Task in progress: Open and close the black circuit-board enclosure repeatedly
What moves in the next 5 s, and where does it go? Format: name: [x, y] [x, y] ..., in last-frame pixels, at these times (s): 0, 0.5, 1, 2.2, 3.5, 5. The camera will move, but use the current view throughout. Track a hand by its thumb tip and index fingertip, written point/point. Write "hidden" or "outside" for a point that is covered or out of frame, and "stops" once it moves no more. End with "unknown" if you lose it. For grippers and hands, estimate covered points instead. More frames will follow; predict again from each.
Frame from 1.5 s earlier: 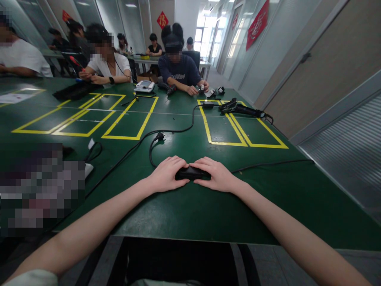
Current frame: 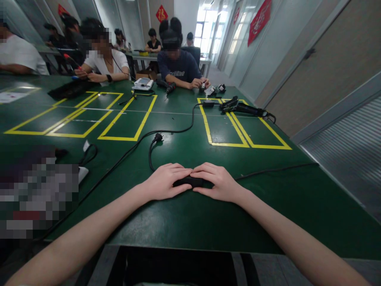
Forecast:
black enclosure lid: [192, 180] [193, 178] [194, 183] [250, 129] [298, 139] [286, 153]
black enclosure base: [192, 185] [193, 184] [195, 190] [241, 135] [293, 146] [276, 153]
left hand: [190, 186]/[194, 175] [188, 186]/[189, 176] [193, 196]/[188, 186] [179, 173]/[184, 171] [179, 173]/[183, 174] [179, 173]/[182, 175]
right hand: [194, 188]/[189, 179] [194, 186]/[192, 181] [198, 196]/[195, 186] [243, 137]/[234, 145] [285, 143]/[282, 148] [285, 155]/[281, 153]

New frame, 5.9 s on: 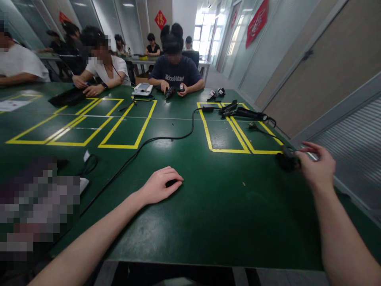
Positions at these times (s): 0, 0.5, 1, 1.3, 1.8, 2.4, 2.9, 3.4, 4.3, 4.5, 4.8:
black enclosure lid: [284, 161] [282, 162] [278, 161] [216, 165] [199, 177] [202, 179] [196, 188] [189, 182] [187, 178] [190, 176] [190, 172]
black enclosure base: [269, 162] [265, 162] [262, 163] [212, 178] [211, 228] [197, 213] [185, 223] [192, 213] [188, 205] [189, 200] [191, 196]
green circuit board with black power cord: hidden hidden [280, 158] [221, 173] [204, 192] [203, 200] [198, 209] [197, 197] [193, 192] [191, 188] [187, 183]
left hand: [181, 183]/[183, 184] [181, 183]/[183, 185] [181, 183]/[184, 185] [182, 183]/[184, 185] [195, 214]/[199, 179] [186, 206]/[201, 176] [189, 216]/[197, 196] [192, 211]/[188, 190] [183, 188]/[179, 184] [180, 187]/[179, 185] [176, 184]/[176, 179]

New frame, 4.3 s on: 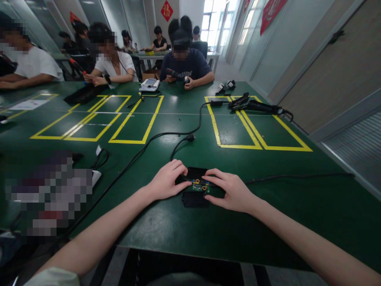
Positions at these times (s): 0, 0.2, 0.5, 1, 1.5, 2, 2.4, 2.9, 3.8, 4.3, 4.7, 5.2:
black enclosure lid: [195, 172] [198, 170] [198, 167] [195, 167] stops
black enclosure base: [195, 199] [196, 195] [199, 191] [199, 191] [199, 190] [199, 190] [199, 190] [199, 190] [199, 186] [200, 185] [200, 183] [199, 182]
green circuit board with black power cord: [201, 187] [199, 183] [195, 178] [195, 178] [194, 176] [196, 176] [198, 183] [198, 187] [199, 183] [200, 182] stops
left hand: [191, 183]/[186, 179] [188, 182]/[186, 180] [183, 179]/[183, 174] [187, 188]/[189, 165] [182, 176]/[181, 172] [184, 175]/[180, 181] [184, 180]/[179, 185] [184, 185]/[179, 186] [186, 180]/[187, 181] [188, 180]/[192, 180] stops
right hand: [206, 194]/[201, 180] [208, 192]/[201, 178] [209, 187]/[201, 173] [210, 187]/[199, 170] [217, 178]/[216, 179] [221, 176]/[220, 180] [220, 179]/[218, 182] [220, 184]/[220, 186] [212, 185]/[208, 183] [213, 185]/[208, 184] [214, 184]/[207, 183] [214, 182]/[208, 181]

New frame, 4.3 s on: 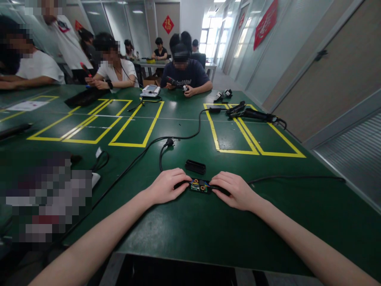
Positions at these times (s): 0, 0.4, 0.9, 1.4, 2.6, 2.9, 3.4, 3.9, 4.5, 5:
black enclosure lid: [195, 167] [195, 167] [195, 167] [195, 167] [197, 169] [200, 172] [200, 176] [200, 179] [200, 182] [202, 183]
left hand: [188, 184]/[192, 184] [188, 183]/[191, 183] [188, 182]/[190, 182] [187, 182]/[188, 182] [192, 192]/[193, 167] [191, 189]/[197, 162] [190, 188]/[199, 167] [192, 190]/[200, 173] [192, 190]/[201, 179] [193, 190]/[203, 179]
right hand: [213, 189]/[208, 188] [213, 188]/[207, 187] [213, 186]/[208, 186] [213, 186]/[207, 186] [206, 183]/[199, 174] [210, 174]/[209, 176] [210, 177]/[205, 174] [212, 178]/[207, 179] [212, 183]/[209, 185] [212, 189]/[207, 182]

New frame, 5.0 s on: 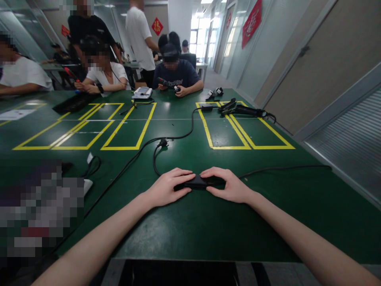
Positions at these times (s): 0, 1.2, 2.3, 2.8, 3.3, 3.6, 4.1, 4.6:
left hand: [189, 189]/[198, 178] [189, 188]/[195, 179] [193, 192]/[194, 181] [195, 194]/[199, 179] [194, 193]/[200, 180] [194, 193]/[201, 178] [199, 197]/[198, 181] [199, 195]/[193, 183]
right hand: [207, 187]/[202, 180] [203, 189]/[200, 180] [198, 192]/[194, 182] [198, 194]/[196, 185] [199, 192]/[196, 185] [201, 190]/[199, 185] [206, 190]/[197, 188] [203, 195]/[192, 184]

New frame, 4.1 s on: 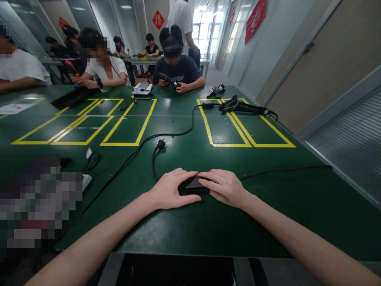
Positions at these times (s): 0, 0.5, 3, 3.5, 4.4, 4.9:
black enclosure lid: [194, 184] [191, 183] [282, 145] [282, 150] [199, 173] [198, 169]
black enclosure base: [194, 191] [191, 188] [276, 153] [273, 151] [207, 194] [203, 205]
green circuit board with black power cord: hidden hidden [278, 148] [280, 144] [202, 185] [200, 184]
left hand: [199, 194]/[198, 178] [199, 192]/[192, 179] [189, 186]/[194, 182] [190, 186]/[194, 183] [193, 192]/[196, 175] [194, 207]/[199, 172]
right hand: [205, 187]/[197, 185] [202, 192]/[192, 181] [289, 148]/[289, 148] [284, 141]/[300, 138] [204, 189]/[197, 181] [200, 188]/[191, 179]

